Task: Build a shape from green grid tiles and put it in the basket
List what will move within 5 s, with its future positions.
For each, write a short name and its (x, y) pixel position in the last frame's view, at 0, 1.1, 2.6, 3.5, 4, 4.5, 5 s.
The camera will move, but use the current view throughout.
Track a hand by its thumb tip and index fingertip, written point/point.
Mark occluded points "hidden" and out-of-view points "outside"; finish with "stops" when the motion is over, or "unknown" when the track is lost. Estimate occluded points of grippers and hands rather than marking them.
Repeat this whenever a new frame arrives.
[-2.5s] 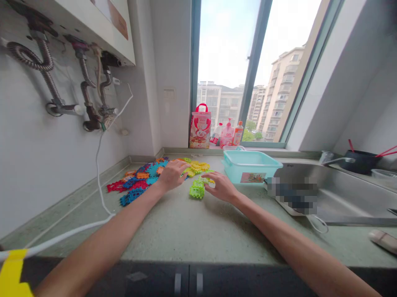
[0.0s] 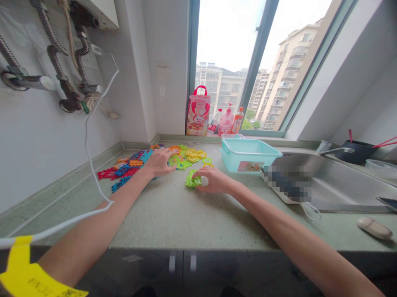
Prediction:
stack of green grid tiles: (194, 180) (196, 178) (195, 188) (194, 184) (194, 184) (195, 180) (195, 180)
left hand: (176, 165)/(177, 154) (187, 169)/(186, 159) (195, 198)/(199, 188) (193, 194)/(198, 180) (193, 194)/(197, 182) (193, 189)/(194, 168) (183, 166)/(186, 161)
right hand: (198, 187)/(192, 181) (199, 175)/(196, 170) (200, 177)/(197, 172) (204, 178)/(198, 173) (205, 179)/(201, 172) (206, 175)/(203, 167) (200, 184)/(196, 175)

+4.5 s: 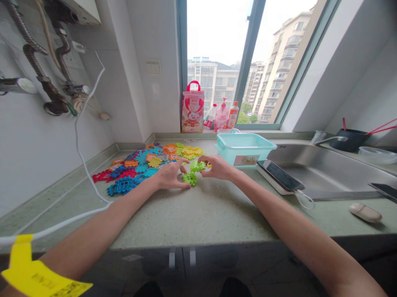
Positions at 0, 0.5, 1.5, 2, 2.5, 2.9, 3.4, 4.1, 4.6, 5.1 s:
pile of multicolored grid tiles: (135, 167) (135, 167) (135, 167) (135, 167) (135, 167) (135, 167) (128, 170) (131, 165) (126, 169) (126, 168)
left hand: (189, 186)/(190, 165) (178, 164)/(182, 159) (180, 172)/(188, 170) (184, 169)/(193, 163) (184, 173)/(190, 170) (180, 172)/(183, 169) (178, 163)/(181, 158) (183, 154)/(183, 152) (164, 153)/(161, 154) (164, 164)/(165, 162)
right hand: (201, 172)/(198, 164) (196, 181)/(192, 172) (202, 168)/(200, 157) (202, 169)/(200, 167) (202, 177)/(197, 171) (206, 177)/(205, 177) (205, 177)/(206, 178) (202, 179)/(203, 179) (204, 170)/(202, 162) (201, 160)/(195, 158)

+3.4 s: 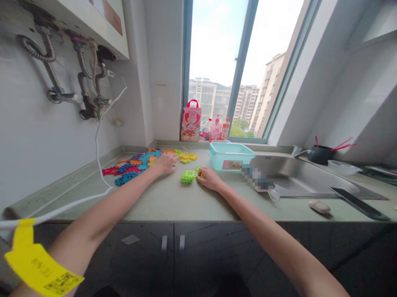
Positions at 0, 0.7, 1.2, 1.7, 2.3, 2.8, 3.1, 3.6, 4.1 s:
left hand: (175, 165)/(178, 161) (180, 158)/(179, 157) (164, 156)/(160, 158) (163, 166)/(164, 164) (170, 157)/(169, 153) (185, 179)/(194, 167) (180, 163)/(183, 161) (176, 170)/(180, 168) (175, 169)/(180, 166)
right hand: (197, 177)/(197, 178) (194, 178)/(195, 178) (197, 171)/(196, 165) (195, 164)/(190, 162) (198, 168)/(194, 167) (197, 166)/(196, 168) (190, 165)/(187, 157) (180, 188)/(172, 177) (182, 179)/(172, 174)

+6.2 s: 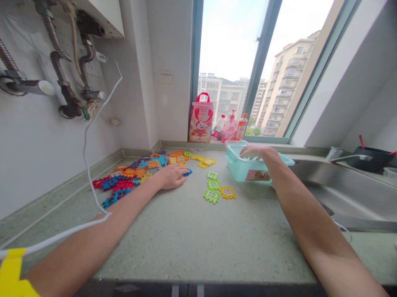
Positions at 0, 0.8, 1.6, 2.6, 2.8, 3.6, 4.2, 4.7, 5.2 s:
bunch of green grid tiles: (187, 154) (187, 154) hidden (189, 135) (198, 142) (216, 170) (209, 180) (199, 188) (201, 189)
green grid tile: (212, 196) (212, 196) (212, 196) (212, 196) (212, 196) (211, 194) (195, 220) stops
left hand: (186, 179)/(190, 174) (186, 179)/(188, 174) (188, 179)/(189, 173) (187, 179)/(189, 174) (187, 179)/(189, 174) (213, 189)/(216, 178) (195, 187)/(200, 188) (195, 192)/(201, 182) (203, 196)/(200, 186)
right hand: (239, 155)/(242, 155) (197, 135)/(193, 132) (181, 158)/(183, 150) (188, 134)/(189, 132) (197, 145)/(198, 141) (219, 170)/(215, 170) (214, 181)/(210, 181) (208, 188)/(202, 188) (208, 192)/(203, 192)

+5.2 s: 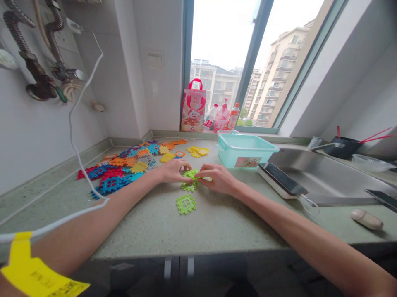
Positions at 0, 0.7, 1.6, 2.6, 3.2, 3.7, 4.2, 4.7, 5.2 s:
bunch of green grid tiles: (192, 176) (197, 177) (199, 177) (199, 177) (199, 177) (200, 178) (200, 173) (199, 177) (202, 177)
left hand: (193, 182)/(191, 174) (197, 183)/(195, 174) (190, 179)/(193, 173) (189, 180)/(193, 174) (189, 181)/(195, 174) (194, 183)/(196, 175) (195, 179)/(189, 175) (187, 168)/(192, 170) (188, 181)/(194, 169)
right hand: (199, 179)/(194, 178) (196, 172)/(195, 168) (256, 159)/(267, 165) (269, 160)/(279, 157) (206, 195)/(196, 168) (200, 186)/(195, 174) (200, 181)/(198, 169) (198, 184)/(193, 171) (202, 183)/(197, 174)

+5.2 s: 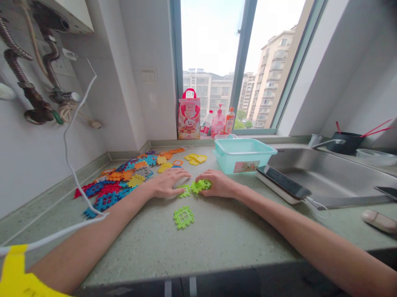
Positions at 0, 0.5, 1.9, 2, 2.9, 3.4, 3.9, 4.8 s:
bunch of green grid tiles: (200, 186) (189, 185) (186, 218) (189, 206) (242, 107) (236, 149) hidden hidden
left hand: (185, 192)/(192, 179) (176, 175)/(182, 171) (181, 175)/(183, 173) (182, 175)/(183, 173) (182, 176)/(183, 171) (182, 176)/(183, 172) (182, 177)/(183, 172) (151, 185)/(158, 176)
right hand: (201, 192)/(194, 184) (189, 189)/(185, 181) (187, 227)/(176, 214) (190, 216)/(180, 204) (233, 111)/(236, 104) (229, 152)/(231, 150) (230, 148)/(234, 147) (203, 180)/(195, 171)

